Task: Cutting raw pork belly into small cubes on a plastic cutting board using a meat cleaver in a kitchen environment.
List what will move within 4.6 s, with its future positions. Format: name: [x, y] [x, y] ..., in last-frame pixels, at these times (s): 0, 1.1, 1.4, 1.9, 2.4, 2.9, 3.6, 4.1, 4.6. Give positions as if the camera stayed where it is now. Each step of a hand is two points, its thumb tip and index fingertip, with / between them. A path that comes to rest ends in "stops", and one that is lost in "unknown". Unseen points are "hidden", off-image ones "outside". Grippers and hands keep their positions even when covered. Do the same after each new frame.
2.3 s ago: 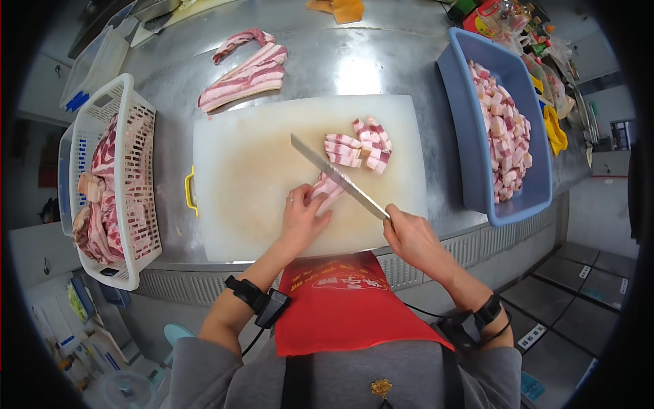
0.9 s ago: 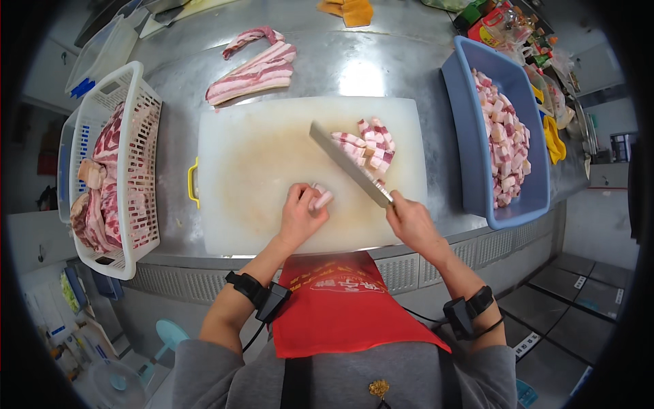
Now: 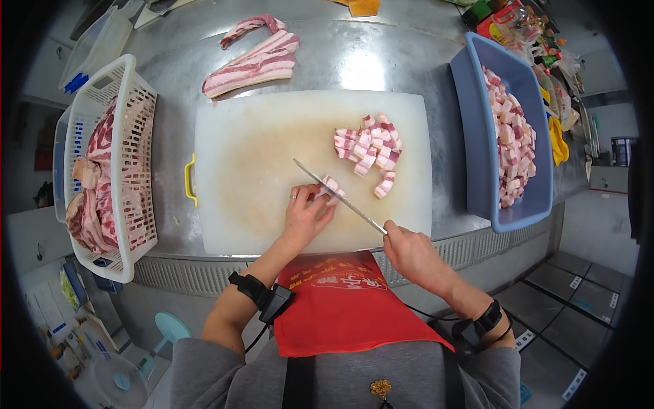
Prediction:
meat cleaver with wooden handle: [345, 200] [313, 182] [363, 162] [383, 156] [386, 199] [395, 191] [422, 187] [418, 186] [418, 182]
long pork belly strip: [252, 75] [252, 75] [252, 75] [252, 75] [252, 75] [252, 75] [252, 75] [268, 74] [259, 86]
long pork belly strip: [250, 60] [250, 60] [250, 60] [250, 60] [250, 60] [250, 60] [250, 60] [268, 57] [253, 70]
left hand: [330, 204]/[327, 194] [319, 203]/[314, 197] [330, 199]/[327, 190] [287, 147]/[296, 138] [366, 191]/[378, 185] [294, 131]/[300, 110] [257, 101]/[251, 68] [244, 89]/[240, 66] [238, 101]/[229, 79]
right hand: [388, 239]/[392, 232] [355, 216]/[355, 206] [391, 202]/[395, 196] [418, 195]/[430, 183] [408, 215]/[418, 204] [424, 219]/[432, 210] [427, 220]/[436, 208] [418, 223]/[427, 214] [416, 218]/[426, 207]

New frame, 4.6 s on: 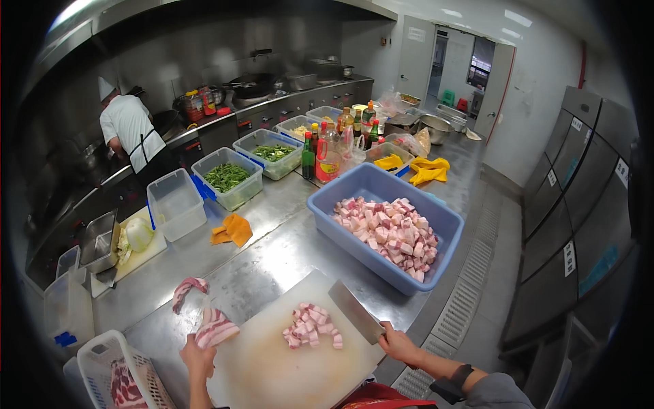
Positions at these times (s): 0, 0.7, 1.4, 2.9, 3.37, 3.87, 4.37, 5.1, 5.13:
meat cleaver with wooden handle: [361, 316] [358, 313] [323, 338] [308, 353] [326, 352] [313, 360] [321, 359] [313, 368] [315, 370]
long pork belly strip: [220, 334] [229, 374] [270, 391] [299, 371] [301, 375] [300, 374] [302, 374] [303, 383] [303, 383]
long pork belly strip: [208, 324] [209, 363] [218, 381] stops
left hand: [212, 347]/[197, 334] [223, 390]/[206, 383] [272, 390]/[253, 379] [322, 368]/[316, 359] [319, 368]/[313, 359] [320, 372]/[312, 363] [319, 378]/[309, 368] [317, 383]/[307, 374] [317, 382]/[307, 374]
right hand: [380, 335]/[381, 323] [378, 327]/[376, 311] [356, 341]/[348, 331] [349, 361]/[347, 356] [365, 355]/[364, 350] [356, 365]/[353, 359] [368, 361]/[365, 355] [359, 365]/[355, 360] [359, 367]/[355, 362]

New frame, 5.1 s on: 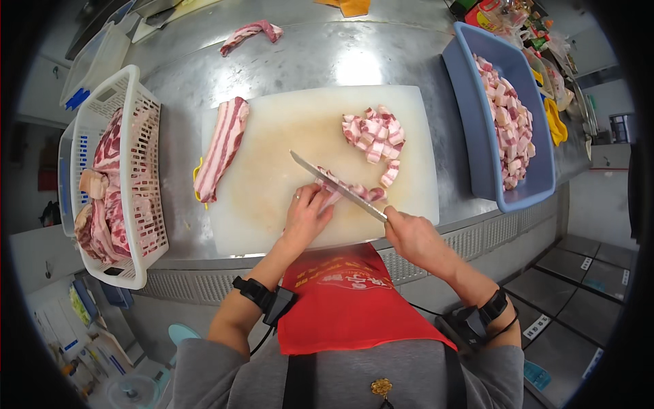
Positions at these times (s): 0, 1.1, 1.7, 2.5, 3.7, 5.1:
meat cleaver with wooden handle: [344, 191] [418, 115] stops
orange cloth: [348, 7] [348, 7] [348, 7] outside [423, 140] [436, 139]
long pork belly strip: [321, 199] [314, 198] [312, 204] [312, 213] hidden hidden
left hand: [328, 206]/[327, 189] [321, 209]/[320, 194] [319, 216]/[317, 198] [322, 226]/[321, 207] unknown
right hand: [389, 223]/[390, 214] [427, 156]/[439, 142] [374, 32]/[384, 17] outside [406, 140]/[412, 131] [406, 136]/[411, 129]

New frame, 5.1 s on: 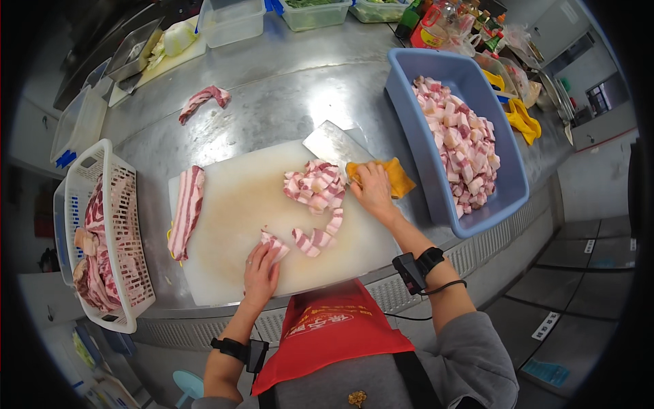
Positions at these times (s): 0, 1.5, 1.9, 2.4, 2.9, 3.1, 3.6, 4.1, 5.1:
meat cleaver with wooden handle: [345, 155] [345, 155] [345, 155] [345, 155] [345, 155] [345, 155] [354, 170] [376, 155] [293, 228]
orange cloth: [384, 176] [379, 179] [387, 169] [367, 176] [375, 184] [381, 116] [353, 84] stops
long pork belly strip: hidden [271, 248] [273, 247] [272, 246] [272, 247] [275, 247] [271, 248] [227, 251] [277, 235]
right hand: [354, 179]/[358, 172] [365, 191]/[364, 171] [387, 159]/[381, 149] [362, 196]/[363, 173] [371, 177]/[366, 167] [387, 106]/[378, 101] [371, 215]/[368, 193] [399, 204]/[397, 197] [335, 256]/[333, 243]

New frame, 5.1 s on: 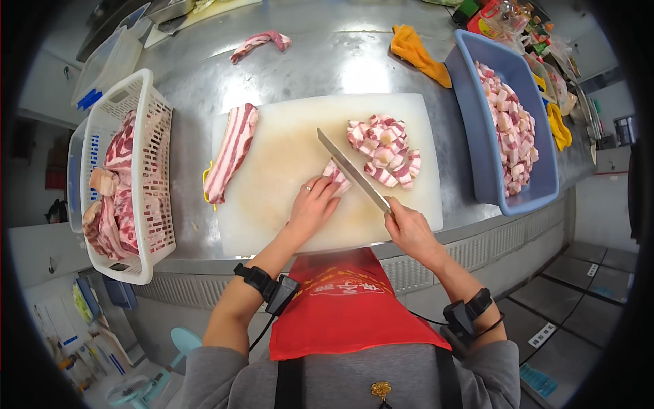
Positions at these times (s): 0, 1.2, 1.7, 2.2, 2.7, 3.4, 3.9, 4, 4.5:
meat cleaver with wooden handle: [358, 176] [332, 162] [315, 173] [321, 193] [314, 194] [369, 156] [357, 178] [351, 180] [333, 158]
long pork belly strip: [327, 186] [324, 191] [319, 196] [315, 200] [311, 210] [316, 195] [331, 190] [331, 191] [329, 195]
left hand: [334, 197]/[336, 182] [333, 200]/[335, 188] [328, 208]/[330, 195] [321, 213]/[321, 201] [314, 224]/[314, 210] [319, 206]/[316, 191] [331, 204]/[333, 192] stops
right hand: [387, 214]/[387, 200] [373, 206]/[375, 199] [362, 210]/[363, 200] [370, 226]/[371, 218] [368, 225]/[367, 216] [389, 197]/[392, 188] [391, 218]/[392, 209] [388, 220]/[389, 211] [370, 197]/[369, 185]

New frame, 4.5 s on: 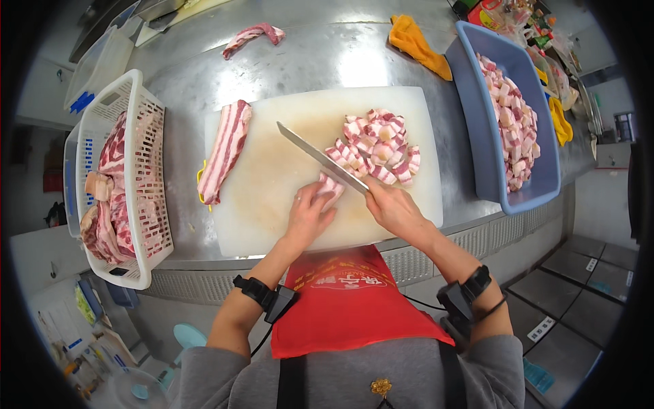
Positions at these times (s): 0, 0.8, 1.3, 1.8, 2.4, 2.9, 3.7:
meat cleaver with wooden handle: [328, 162] [325, 181] [306, 183] [325, 201] [360, 139] [437, 144] [357, 161]
long pork belly strip: [326, 192] [319, 198] [318, 196] [315, 202] [326, 174] hidden hidden
long pork belly strip: [225, 151] [225, 151] [225, 151] [225, 151] [225, 151] [225, 151] [244, 138]
left hand: [330, 206]/[331, 192] [319, 212]/[318, 202] [328, 209]/[326, 200] [321, 211]/[322, 204] [327, 183]/[323, 168] [372, 147]/[372, 116] [248, 160]/[232, 142]
right hand: [368, 195]/[367, 183] [372, 214]/[373, 204] [350, 207]/[349, 200] [373, 229]/[373, 219] [399, 192]/[400, 183] [444, 192]/[441, 192] [383, 192]/[384, 190]

